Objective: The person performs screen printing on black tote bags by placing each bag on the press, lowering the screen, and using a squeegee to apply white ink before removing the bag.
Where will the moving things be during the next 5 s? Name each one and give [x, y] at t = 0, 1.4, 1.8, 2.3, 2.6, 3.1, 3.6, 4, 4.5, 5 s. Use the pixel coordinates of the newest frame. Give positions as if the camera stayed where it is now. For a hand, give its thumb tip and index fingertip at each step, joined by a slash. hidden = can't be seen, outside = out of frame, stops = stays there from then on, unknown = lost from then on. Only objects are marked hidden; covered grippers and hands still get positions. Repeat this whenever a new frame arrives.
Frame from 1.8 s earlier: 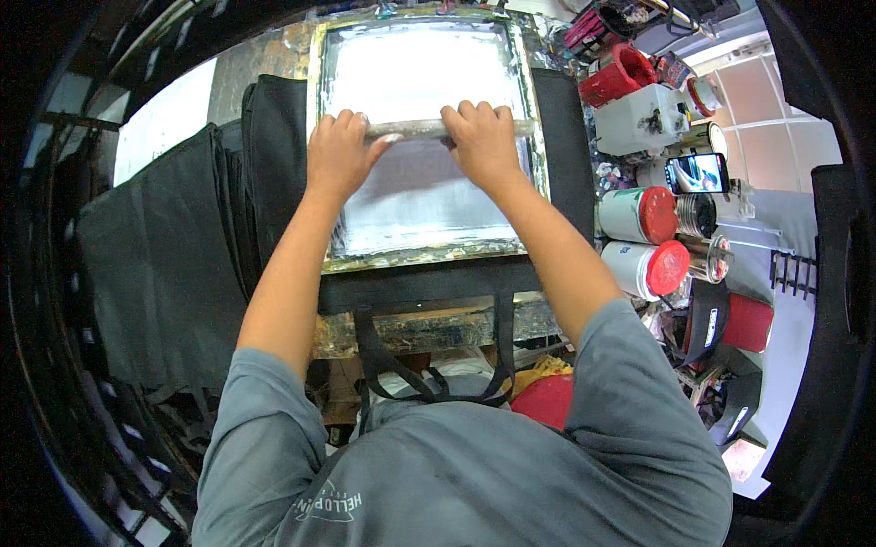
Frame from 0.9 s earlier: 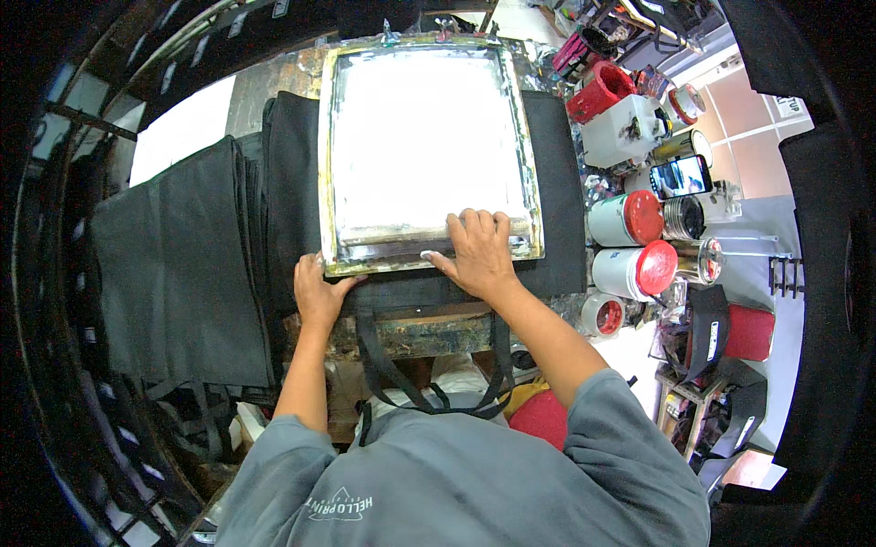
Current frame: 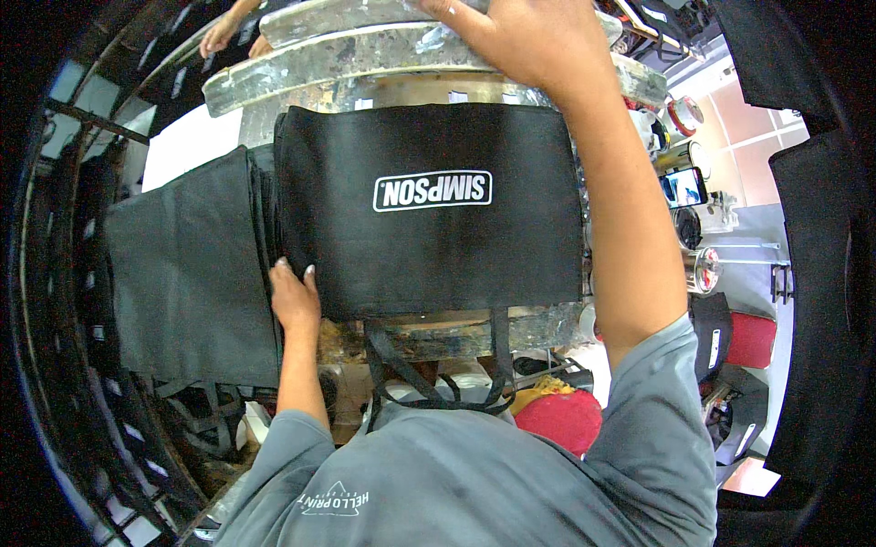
wooden squeegee: [418, 11] [415, 6] [419, 2] [407, 13] [427, 5] [432, 11] outside [432, 51] [439, 221] [434, 126]
screen printing frame: [424, 57] [398, 52] [401, 41] [402, 54] [414, 48] [431, 57] [425, 49] [435, 104] [431, 162] [430, 163]
black tote bag: [431, 212] [174, 293] [145, 148] [145, 148] hidden hidden hidden hidden hidden hidden
black tote bag: [189, 273] [189, 273] [189, 273] [183, 277] [284, 265] [433, 217] [435, 206] [427, 285] stops
left hand: [307, 266]/[280, 255] [344, 352]/[337, 344] [275, 284]/[242, 278] [235, 275]/[230, 277] [404, 256]/[389, 252] [464, 275]/[453, 221] [479, 264]/[467, 210] [326, 207]/[331, 146] [317, 268]/[368, 265] [341, 260]/[381, 287]
right hand: outside/[493, 6] [472, 2]/outside outside [444, 15]/outside [434, 7]/outside [420, 15]/outside outside [427, 61]/[484, 46] [472, 233]/[469, 203] [461, 139]/[459, 115]

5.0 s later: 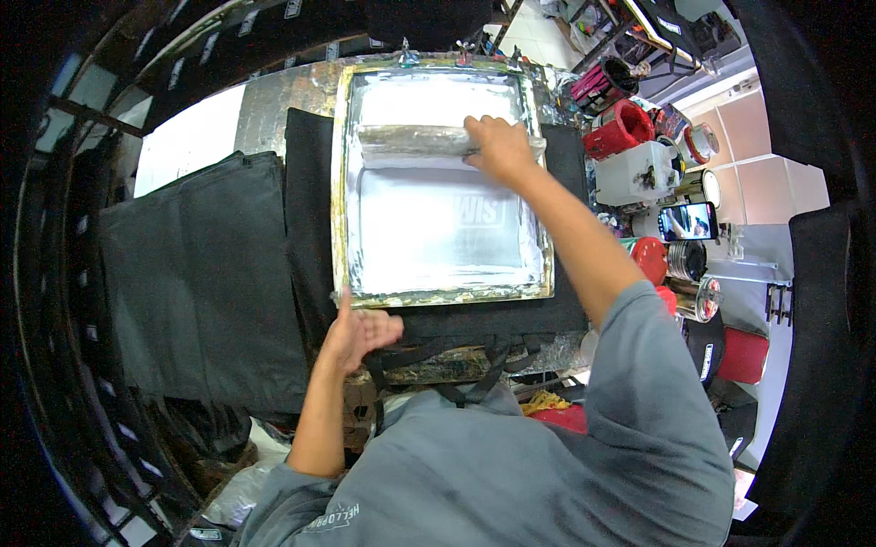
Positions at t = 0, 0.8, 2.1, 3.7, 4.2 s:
wooden squeegee: [446, 142] [441, 192] [454, 269] [464, 22] [476, 71]
screen printing frame: [441, 185] [443, 193] [453, 190] [454, 78] [470, 128]
black tote bag: [441, 319] [441, 319] [441, 319] [385, 258] [195, 309]
left hand: [345, 285]/[385, 311] [404, 204]/[386, 191] [364, 310]/[310, 266] [242, 238]/[245, 206] [252, 265]/[187, 191]
right hand: [474, 157]/[473, 133] [475, 193]/[469, 187] [451, 302]/[480, 252] [483, 23]/[544, 6] [478, 80]/[539, 64]

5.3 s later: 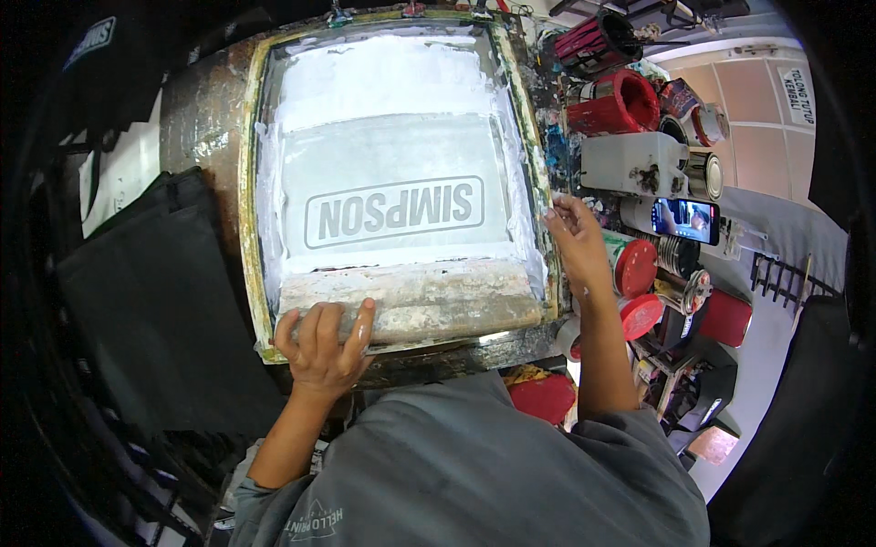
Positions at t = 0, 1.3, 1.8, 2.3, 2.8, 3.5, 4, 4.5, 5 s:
left hand: [357, 335]/[368, 303] [372, 345]/[354, 313] [355, 331]/[359, 313] [355, 333]/[363, 311] [368, 338]/[360, 310] stops
right hand: [546, 214]/[549, 202] [482, 262]/[451, 246] [529, 265]/[493, 245] [623, 279]/[582, 234] [529, 267]/[488, 242] [508, 257]/[467, 235] [511, 256]/[470, 233] [552, 257]/[507, 225] [643, 281]/[603, 235]

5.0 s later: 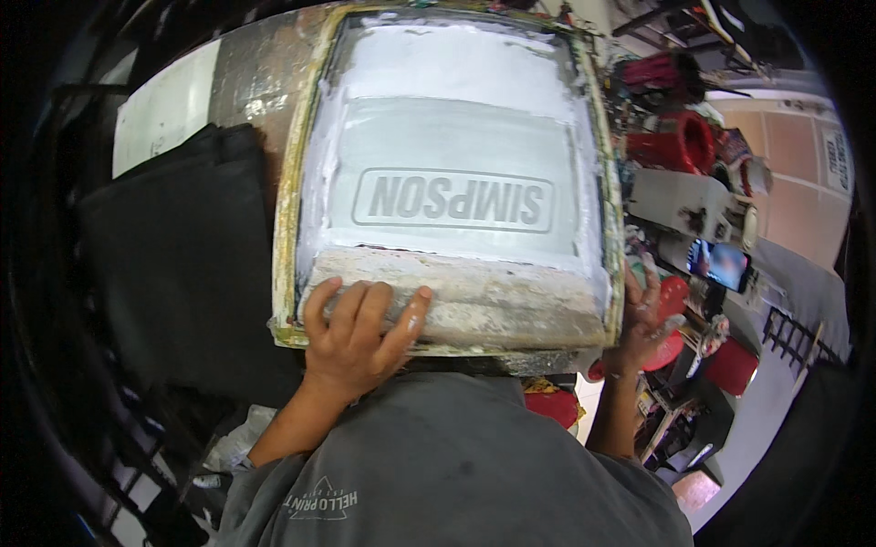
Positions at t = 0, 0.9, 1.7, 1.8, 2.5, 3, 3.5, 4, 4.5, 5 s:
wooden squeegee: [452, 298] [465, 283] [463, 296] [463, 297] [461, 298] [460, 292] [453, 301] [451, 83] outside outside
screen printing frame: [454, 178] [465, 172] [460, 173] [460, 173] [459, 173] [463, 171] [459, 183] [445, 126] [490, 44] [523, 44]
black tote bag: [185, 267] [185, 267] [185, 267] [185, 267] [185, 267] [185, 267] [185, 267] [180, 281] [235, 265] [398, 233]
left hand: [402, 323]/[419, 294] [410, 316]/[419, 266] [399, 337]/[402, 282] [403, 337]/[399, 283] [396, 338]/[401, 283] [390, 335]/[407, 281] [403, 325]/[425, 257] [303, 297]/[252, 280] [359, 282]/[349, 256] [472, 298]/[463, 237]
right hand: [679, 313]/[645, 263] [657, 344]/[672, 307] [569, 247]/[539, 223] [570, 249]/[539, 225] [571, 253]/[536, 227] [620, 270]/[586, 236] [485, 344]/[526, 290] [503, 160]/[625, 103] outside unknown

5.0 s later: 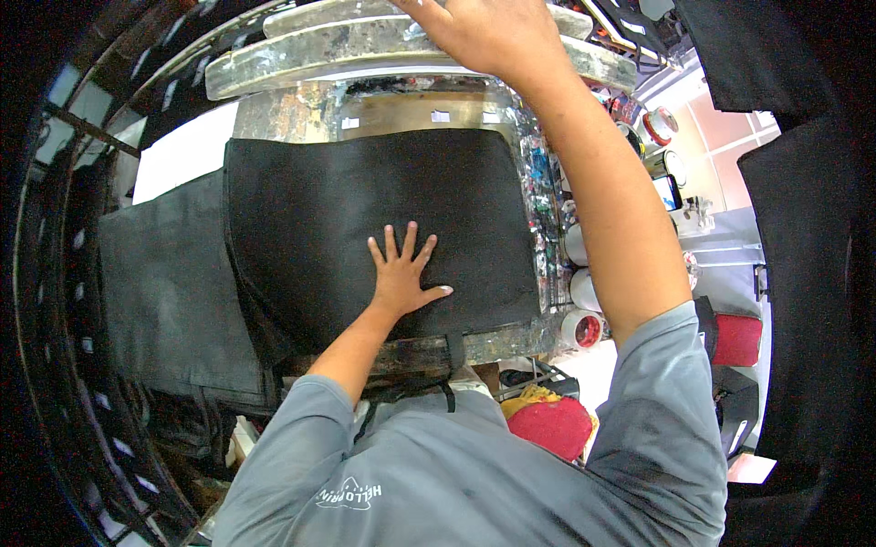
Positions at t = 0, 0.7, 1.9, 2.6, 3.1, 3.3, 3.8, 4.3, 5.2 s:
wooden squeegee: [418, 14] [405, 0] [421, 248] [411, 132] [409, 144] [410, 166] [416, 249] [415, 262] [390, 75]
screen printing frame: [418, 55] [411, 40] [416, 179] [416, 183] [416, 183] [416, 183] [416, 183] [415, 182] [404, 129]
black tote bag: [383, 239] [412, 223] [416, 307] [416, 307] [416, 307] [416, 307] [416, 307] [416, 307] [408, 238]
left hand: [451, 287]/[435, 235] [484, 272]/[463, 221] [301, 284]/[347, 276] [372, 194]/[347, 182] [382, 153]/[360, 143] [382, 177]/[361, 165] [387, 253]/[367, 237] [354, 299]/[318, 268] [311, 278]/[271, 268]
right hand: outside/[454, 10] outside/[449, 6] [443, 241]/[437, 223] [425, 137]/[420, 116] [450, 150]/[448, 137] [454, 172]/[449, 159] [463, 248]/[458, 229] [445, 262]/[446, 240] [426, 78]/[482, 63]

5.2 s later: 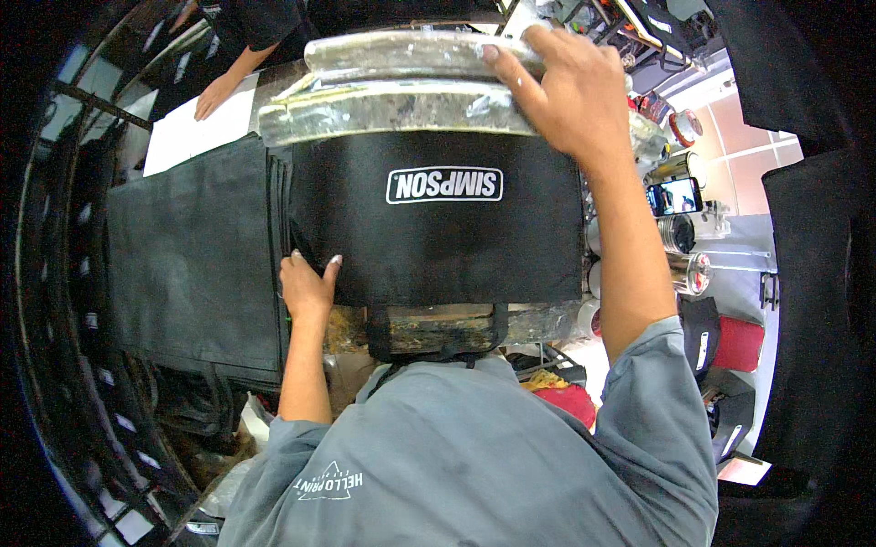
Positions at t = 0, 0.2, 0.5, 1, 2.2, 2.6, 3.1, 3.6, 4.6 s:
wooden squeegee: [445, 55] [455, 42] [460, 6] [432, 10] [453, 26] [443, 35] [444, 39] [451, 31] [464, 2]
screen printing frame: [445, 109] [450, 97] [453, 56] [430, 52] [444, 64] [436, 76] [430, 76] [446, 75] [450, 62]
black tote bag: [438, 219] [439, 212] [436, 197] [185, 238] hidden hidden hidden hidden hidden
black tote bag: [192, 260] [192, 260] [192, 260] [192, 260] [192, 261] [196, 248] [173, 269] [335, 243] [438, 209]
left hand: [333, 254]/[290, 242] [323, 251]/[297, 249] [293, 203]/[275, 205] [83, 259]/[67, 261] [259, 270]/[253, 270] [251, 257]/[246, 262] [215, 268]/[218, 272] [494, 236]/[483, 231] [497, 234]/[479, 183]
right hand: [485, 64]/[537, 55] [487, 32]/[542, 49] outside/[541, 20] [493, 8]/outside [499, 33]/[543, 17] [490, 37]/[536, 28] [487, 43]/[532, 28] [483, 33]/[528, 23] outside/[541, 16]

